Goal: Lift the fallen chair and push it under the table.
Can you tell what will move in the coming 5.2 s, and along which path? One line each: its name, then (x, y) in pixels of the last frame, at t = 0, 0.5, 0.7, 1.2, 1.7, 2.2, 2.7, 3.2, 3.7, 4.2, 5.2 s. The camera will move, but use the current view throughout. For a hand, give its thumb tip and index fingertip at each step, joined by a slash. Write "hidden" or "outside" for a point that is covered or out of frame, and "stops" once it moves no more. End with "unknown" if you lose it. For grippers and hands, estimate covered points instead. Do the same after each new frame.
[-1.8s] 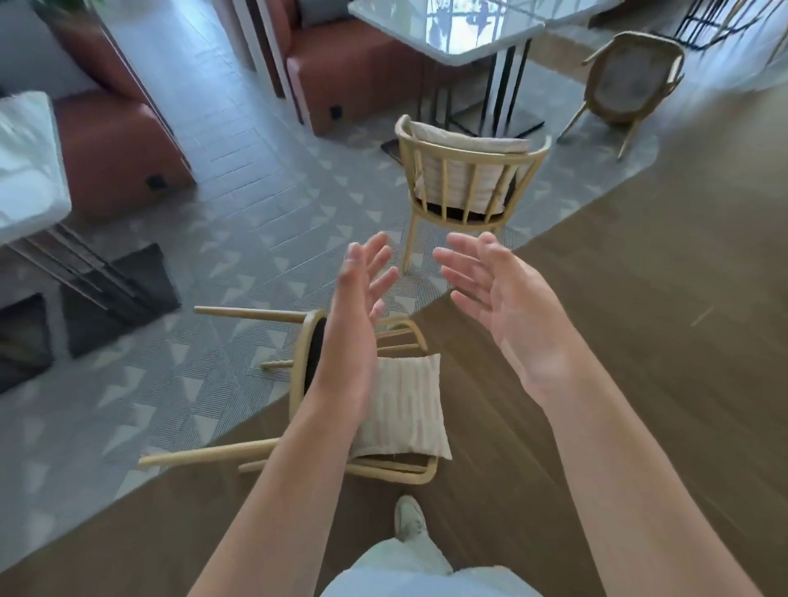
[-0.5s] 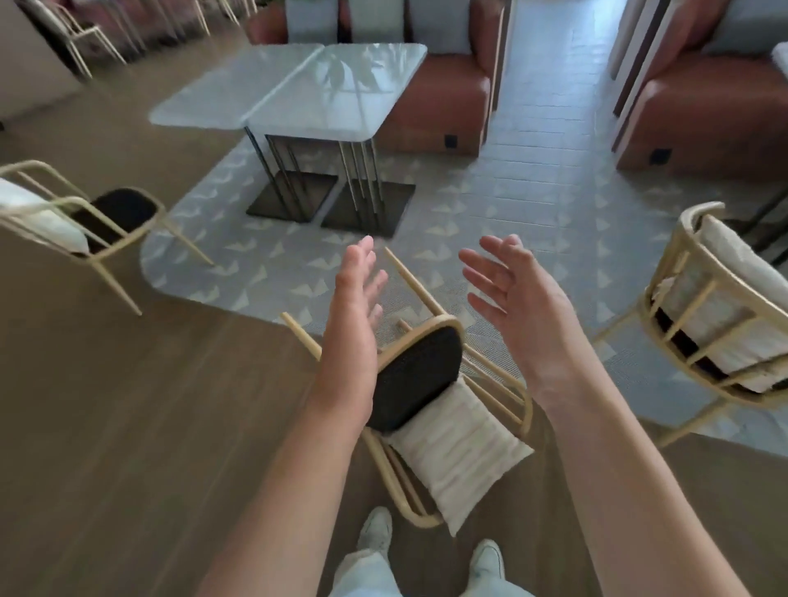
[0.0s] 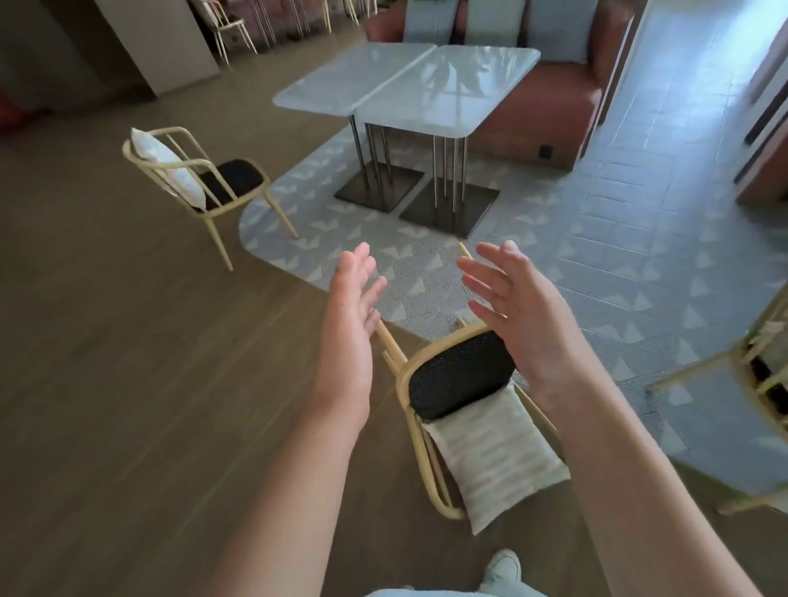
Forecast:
left hand: (349, 255)/(368, 235) (287, 351)/(332, 329) (287, 383)/(334, 349) (414, 449)/(425, 400) (530, 457)/(523, 422) (508, 455)/(511, 435) (486, 458)/(485, 445) (483, 452)/(485, 441) (494, 470)/(507, 475) (504, 511)/(512, 510) (500, 514)/(500, 509)
right hand: (494, 243)/(471, 244) (418, 347)/(412, 332) (419, 372)/(412, 351) (575, 437)/(523, 408) (644, 465)/(600, 448) (572, 473)/(549, 462) (528, 465)/(516, 457) (510, 459)/(502, 459) (531, 471)/(526, 475) (535, 503)/(535, 502) (521, 493)/(521, 487)

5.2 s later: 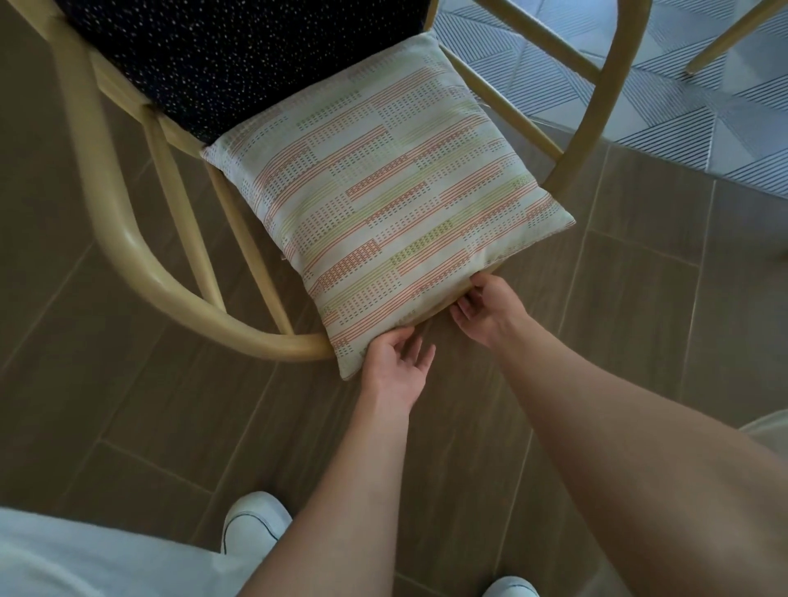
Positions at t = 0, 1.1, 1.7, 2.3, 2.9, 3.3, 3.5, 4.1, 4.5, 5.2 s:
wooden armchair with black seat and striped cushion: (326, 111) (284, 82) (251, 65) outside outside outside outside hidden outside outside
left hand: (416, 334)/(416, 325) (355, 311)/(357, 303) (289, 320)/(300, 316) (166, 406)/(215, 393) unknown
right hand: (460, 281)/(459, 272) (416, 257)/(413, 268) (379, 264)/(393, 260) (363, 289)/(384, 289) unknown

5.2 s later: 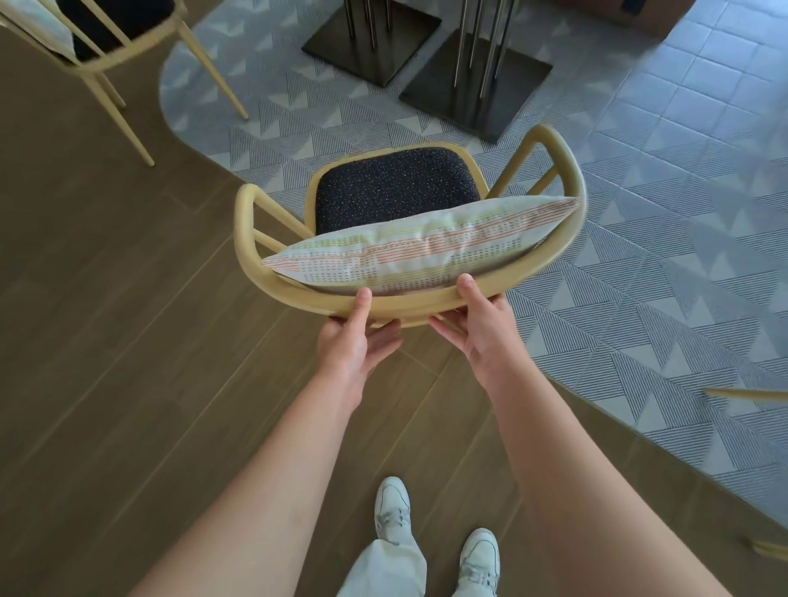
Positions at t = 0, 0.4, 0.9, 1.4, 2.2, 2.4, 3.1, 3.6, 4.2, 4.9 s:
wooden armchair with black seat and striped cushion: (409, 224) (405, 244) (405, 244) (405, 244) (405, 244) (405, 244) (405, 244) (405, 244) (405, 244) hidden
left hand: (369, 289)/(373, 298) (356, 283)/(388, 292) unknown
right hand: (454, 276)/(461, 282) (505, 279)/(499, 273) unknown

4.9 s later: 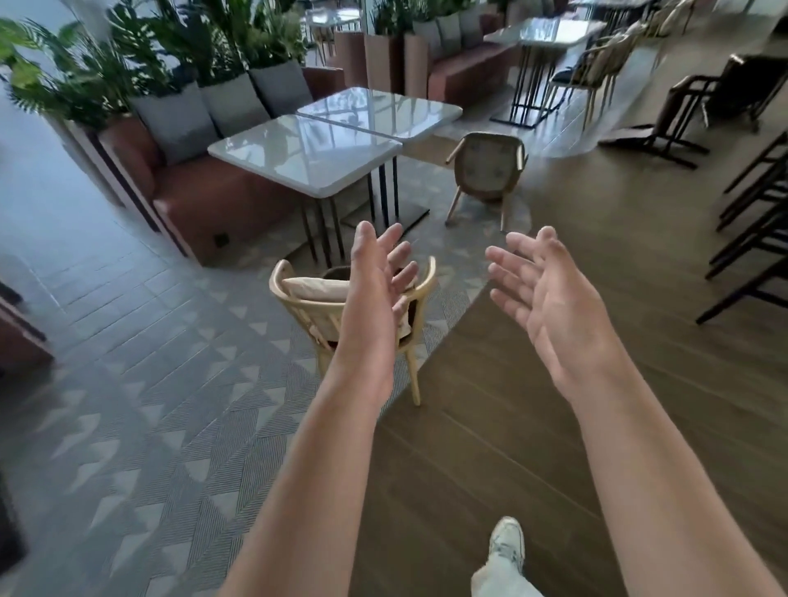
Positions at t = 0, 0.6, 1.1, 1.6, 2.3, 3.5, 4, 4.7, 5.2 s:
left hand: (366, 226)/(407, 216) (502, 117)/(522, 119) (513, 94)/(526, 101) (518, 57)/(528, 65) (562, 35)/(568, 43) (584, 17)/(586, 26) (594, 5)/(596, 12) outside/(601, 1) outside/(591, 1)
right hand: (545, 228)/(505, 233) (621, 112)/(580, 129) (604, 102)/(579, 119) (589, 63)/(576, 80) (605, 35)/(593, 45) (617, 24)/(610, 33) (625, 9)/(616, 19) outside/(613, 6) outside/(605, 7)

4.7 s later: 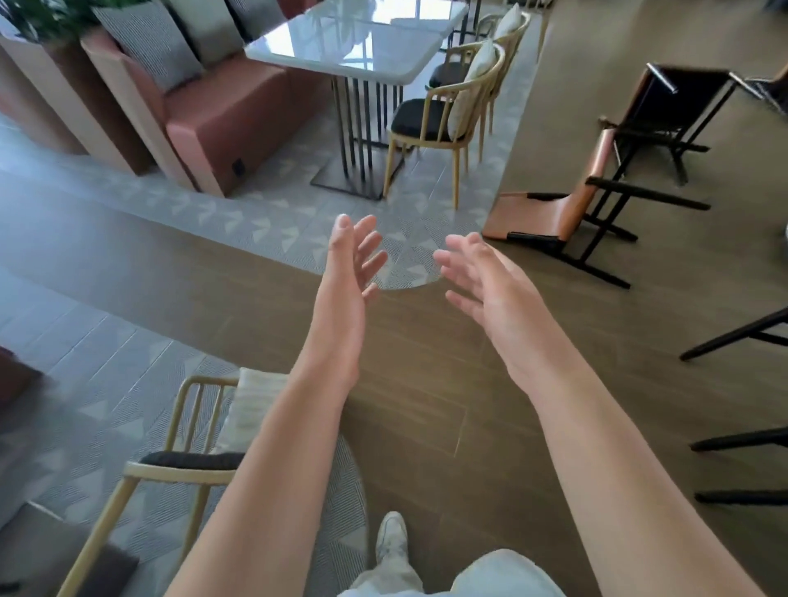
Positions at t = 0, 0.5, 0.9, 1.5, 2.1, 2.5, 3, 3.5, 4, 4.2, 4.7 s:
left hand: (345, 218)/(380, 212) (352, 116)/(368, 124) (347, 80)/(347, 97) (276, 47)/(282, 61) (195, 63)/(204, 73) (169, 58)/(167, 69) (184, 58)/(168, 87) (196, 114)/(178, 141) (133, 98)/(113, 118) (135, 112)/(110, 137) (140, 127)/(119, 158)
right hand: (469, 231)/(442, 234) (445, 122)/(427, 137) (403, 81)/(384, 99) (326, 55)/(313, 68) (250, 66)/(239, 81) (201, 50)/(195, 65) (187, 56)/(182, 77) (188, 86)/(185, 109) (140, 77)/(137, 101) (130, 99)/(130, 124) (110, 126)/(121, 147)

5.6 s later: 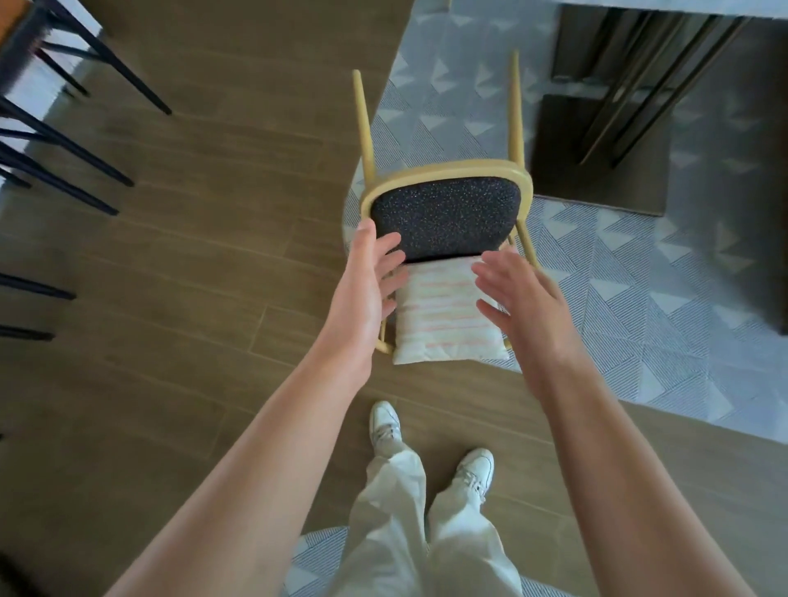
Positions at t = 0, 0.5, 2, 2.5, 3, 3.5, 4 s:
left hand: (364, 223)/(400, 230) (401, 270)/(425, 281) (432, 349)/(443, 358) (432, 345)/(433, 349) (432, 345)/(432, 349) (432, 343)/(431, 345) (428, 337)/(427, 336)
right hand: (505, 250)/(481, 254) (470, 300)/(462, 303) (469, 353)/(460, 355) (465, 345)/(463, 352) (466, 345)/(466, 349) (467, 343)/(465, 347) (462, 337)/(462, 338)

